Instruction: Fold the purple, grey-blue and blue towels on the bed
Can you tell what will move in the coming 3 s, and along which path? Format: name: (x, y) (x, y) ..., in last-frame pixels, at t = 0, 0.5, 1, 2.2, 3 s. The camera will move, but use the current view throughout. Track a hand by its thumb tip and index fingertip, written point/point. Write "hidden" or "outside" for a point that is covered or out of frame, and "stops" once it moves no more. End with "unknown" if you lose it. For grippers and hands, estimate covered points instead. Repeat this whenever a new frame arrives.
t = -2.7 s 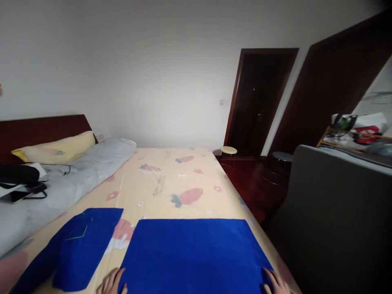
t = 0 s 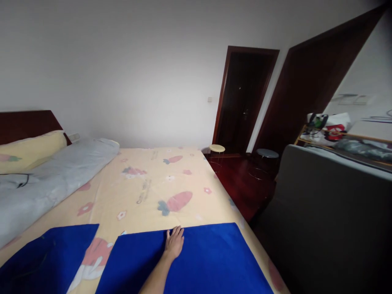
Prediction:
blue towel: (183, 265) (184, 264) (177, 254) (162, 236) (163, 216)
left hand: (182, 238)/(184, 230) (186, 229)/(182, 224) (167, 201)/(166, 203) (108, 215)/(108, 206) (128, 191)/(124, 192)

